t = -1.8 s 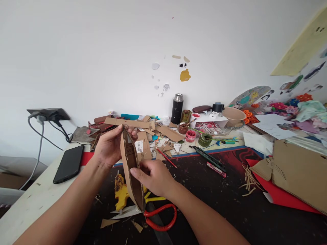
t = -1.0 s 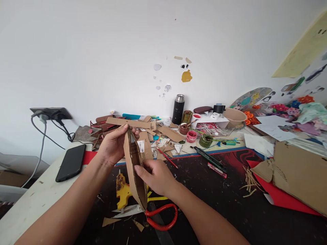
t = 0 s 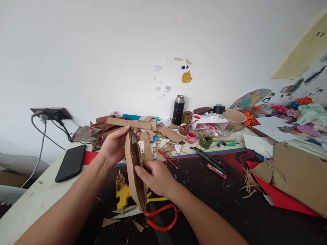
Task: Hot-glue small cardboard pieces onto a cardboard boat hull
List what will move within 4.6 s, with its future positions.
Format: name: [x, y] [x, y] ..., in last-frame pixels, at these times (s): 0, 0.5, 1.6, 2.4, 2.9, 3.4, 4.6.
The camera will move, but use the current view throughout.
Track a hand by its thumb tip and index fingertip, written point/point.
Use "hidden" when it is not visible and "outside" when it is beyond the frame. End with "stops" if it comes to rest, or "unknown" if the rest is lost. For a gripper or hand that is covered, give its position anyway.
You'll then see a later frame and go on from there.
cardboard boat hull: [135, 170] [135, 171] [131, 171] [139, 187] [141, 186] [143, 186] [156, 180]
left hand: [132, 125]/[132, 130] [132, 126]/[131, 129] [132, 125]/[129, 130] [146, 139]/[144, 145] [145, 139]/[144, 145] [145, 139]/[144, 144] [140, 134]/[144, 136]
right hand: [133, 168]/[146, 177] [132, 169]/[146, 178] [129, 169]/[137, 179] [148, 152]/[145, 170] unknown

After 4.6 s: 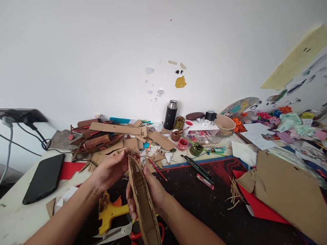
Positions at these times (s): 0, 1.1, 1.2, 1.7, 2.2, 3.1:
cardboard boat hull: [143, 203] [145, 189] [145, 185] [136, 179] [118, 157] [124, 169]
left hand: [126, 153]/[132, 153] [145, 181]/[147, 152] [146, 190]/[150, 154] [140, 189]/[149, 163] [118, 165]/[128, 146] [118, 177]/[130, 160]
right hand: [147, 160]/[125, 196] [154, 154]/[139, 162] [156, 153]/[141, 160] [150, 157]/[142, 169] [150, 153]/[144, 164] [151, 152]/[152, 154]

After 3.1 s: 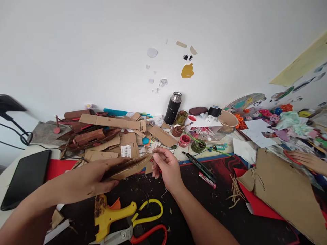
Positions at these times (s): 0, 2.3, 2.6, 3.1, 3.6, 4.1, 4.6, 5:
cardboard boat hull: [123, 170] [124, 177] [125, 176] [124, 176] [124, 177] [122, 171] [129, 170] [127, 196]
right hand: [154, 152]/[153, 153] [142, 167]/[144, 170] [143, 165]/[144, 168] [139, 170]/[142, 170] [140, 170]/[144, 171] [147, 161]/[148, 162] [145, 162]/[147, 167] [147, 160]/[147, 167]

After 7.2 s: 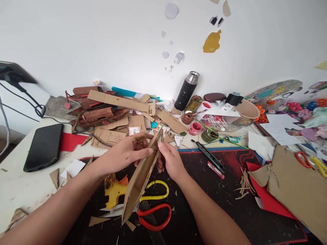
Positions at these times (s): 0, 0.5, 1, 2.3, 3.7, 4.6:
cardboard boat hull: [142, 176] [142, 176] [141, 175] [135, 169] [132, 143] [111, 136]
left hand: [157, 151]/[156, 143] [155, 149]/[156, 141] [154, 148]/[155, 142] [157, 154]/[158, 145] [144, 134]/[144, 123] [119, 120]/[127, 112]
right hand: [157, 141]/[157, 155] [157, 140]/[157, 154] [155, 140]/[157, 153] [158, 141]/[152, 146] [152, 149]/[151, 153] [118, 210]/[124, 183]

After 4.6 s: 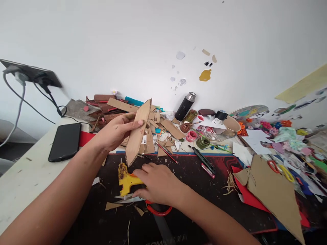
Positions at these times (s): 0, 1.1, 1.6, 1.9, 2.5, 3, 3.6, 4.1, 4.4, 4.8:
cardboard boat hull: [138, 132] [126, 126] [128, 138] [126, 141] [129, 143] [128, 145] stops
yellow hot glue gun: [127, 180] [163, 147] [177, 125] [175, 130] [178, 132] stops
left hand: [147, 121]/[149, 116] [132, 111]/[134, 109] [136, 130]/[139, 125] [133, 134]/[135, 130] [136, 137]/[136, 134] stops
right hand: [131, 196]/[135, 175] [165, 147]/[157, 156] [174, 130]/[161, 141] [170, 134]/[161, 147] [167, 137]/[164, 151] [167, 137]/[164, 153] [165, 138]/[164, 152] [165, 138]/[164, 153] stops

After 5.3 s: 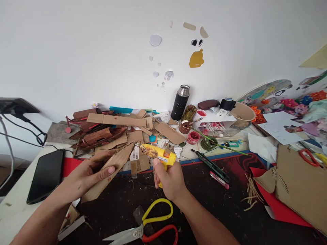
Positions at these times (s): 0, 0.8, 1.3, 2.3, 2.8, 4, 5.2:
right hand: [150, 157]/[157, 176] [149, 158]/[156, 176] [152, 155]/[151, 166] [149, 160]/[153, 175] [150, 160]/[154, 175] [151, 157]/[157, 174] [148, 160]/[155, 177]

